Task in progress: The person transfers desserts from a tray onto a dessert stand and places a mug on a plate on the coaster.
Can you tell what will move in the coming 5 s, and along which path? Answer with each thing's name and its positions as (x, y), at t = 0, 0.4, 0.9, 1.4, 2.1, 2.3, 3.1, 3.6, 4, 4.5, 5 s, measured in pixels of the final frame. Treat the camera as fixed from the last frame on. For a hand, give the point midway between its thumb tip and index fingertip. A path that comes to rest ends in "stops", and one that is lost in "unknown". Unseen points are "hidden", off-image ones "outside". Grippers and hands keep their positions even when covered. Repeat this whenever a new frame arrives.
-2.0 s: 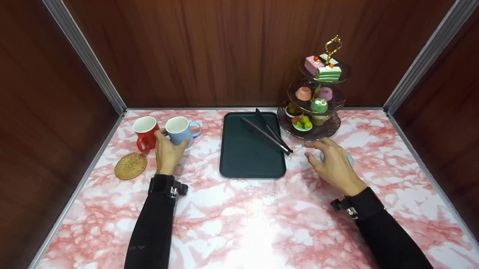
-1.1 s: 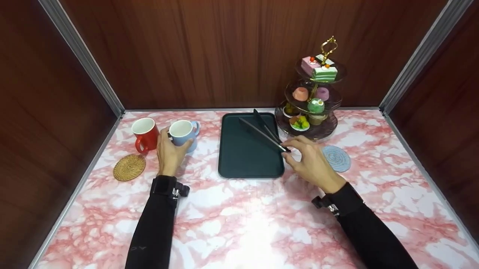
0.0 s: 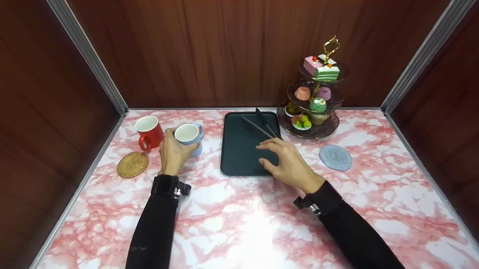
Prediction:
light blue mug: (189, 138) (195, 135) (208, 132) (225, 136) (243, 145) (247, 148) (260, 160) (266, 165) (273, 169) (281, 164) (295, 158)
left hand: (192, 134) (198, 131) (212, 129) (229, 133) (246, 143) (251, 147) (264, 158) (270, 163) (276, 166) (274, 163) (261, 160)
right hand: (262, 153) (255, 155) (252, 156) (258, 150) (269, 140) (270, 140) (281, 155) (289, 165) (295, 168) (303, 165) (318, 159)

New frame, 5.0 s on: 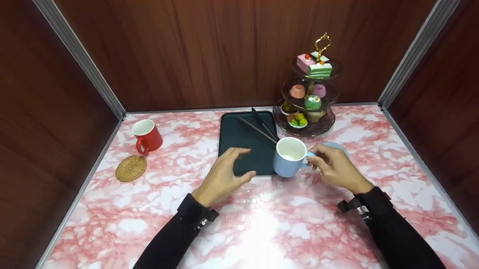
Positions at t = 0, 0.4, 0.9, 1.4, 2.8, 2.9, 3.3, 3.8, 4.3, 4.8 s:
light blue mug: (290, 156) (300, 152) (313, 146) (325, 142) (336, 143) stops
round woven coaster: (131, 168) (131, 168) (131, 168) (131, 168) (131, 168) (131, 168) (131, 168) (131, 168) (131, 168) (117, 167)
left hand: (255, 159) (244, 157) (236, 154) (228, 153) (176, 144) (172, 144) (162, 147) (156, 151) (155, 156) (154, 163)
right hand: (313, 157) (322, 153) (334, 149) (347, 146) (357, 147) (357, 147) (357, 147) (357, 145) (360, 137) (359, 132)

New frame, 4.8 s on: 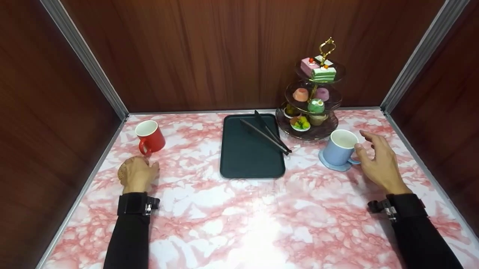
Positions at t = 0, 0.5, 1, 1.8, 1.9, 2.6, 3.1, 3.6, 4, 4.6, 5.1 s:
round woven coaster: (124, 167) (125, 169) (142, 168) (171, 165) (173, 166) (192, 173) (197, 176) (201, 180) (209, 187) (218, 195) (231, 198)
left hand: (157, 164) (158, 165) (164, 163) (181, 163) (182, 163) (196, 169) (199, 170) (204, 172) (212, 178) (222, 185) (232, 187)
right hand: (363, 136) (355, 134) (348, 135) (331, 138) (329, 139) (313, 146) (301, 151) (293, 155) (287, 159) (273, 169) (265, 182)

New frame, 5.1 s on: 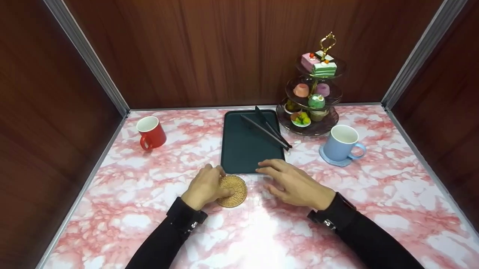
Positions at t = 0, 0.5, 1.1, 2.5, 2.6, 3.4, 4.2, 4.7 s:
round woven coaster: (231, 191) (241, 192) (252, 193) (277, 188) (280, 188) (295, 180) (299, 168) (303, 159)
left hand: (232, 182) (240, 183) (250, 184) (259, 192) (259, 192) (253, 179) (237, 163) (219, 151)
right hand: (265, 177) (262, 189) (263, 194) (287, 186) (290, 186) (302, 178) (308, 169) (311, 163)

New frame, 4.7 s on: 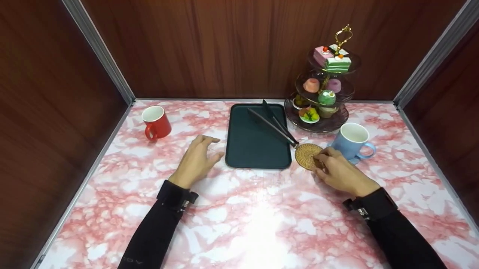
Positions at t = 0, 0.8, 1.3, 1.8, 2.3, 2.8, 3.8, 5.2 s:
red mug: (156, 122) (156, 122) (156, 122) (158, 121) (157, 121) (157, 125) (159, 130) (174, 130)
left hand: (225, 145) (195, 132) (176, 122) (159, 112) (155, 112) (155, 115) (159, 128) (178, 123)
right hand: (318, 161) (317, 158) (318, 153) (318, 151) (317, 151) (315, 152) (294, 148) (268, 145)

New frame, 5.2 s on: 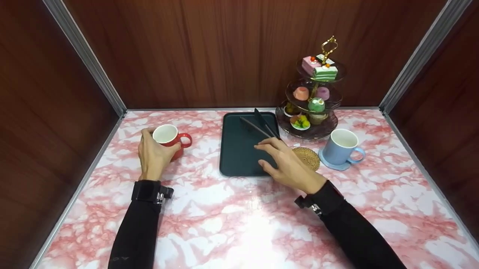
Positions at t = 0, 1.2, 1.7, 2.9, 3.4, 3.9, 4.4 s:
red mug: (168, 140) (203, 142) (218, 145) (254, 151) (267, 151) (272, 153) (277, 153)
left hand: (171, 133) (208, 137) (223, 143) (259, 148) (271, 148) stops
right hand: (261, 153) (242, 152) (246, 153) (274, 159) (284, 160) (290, 163) (294, 161)

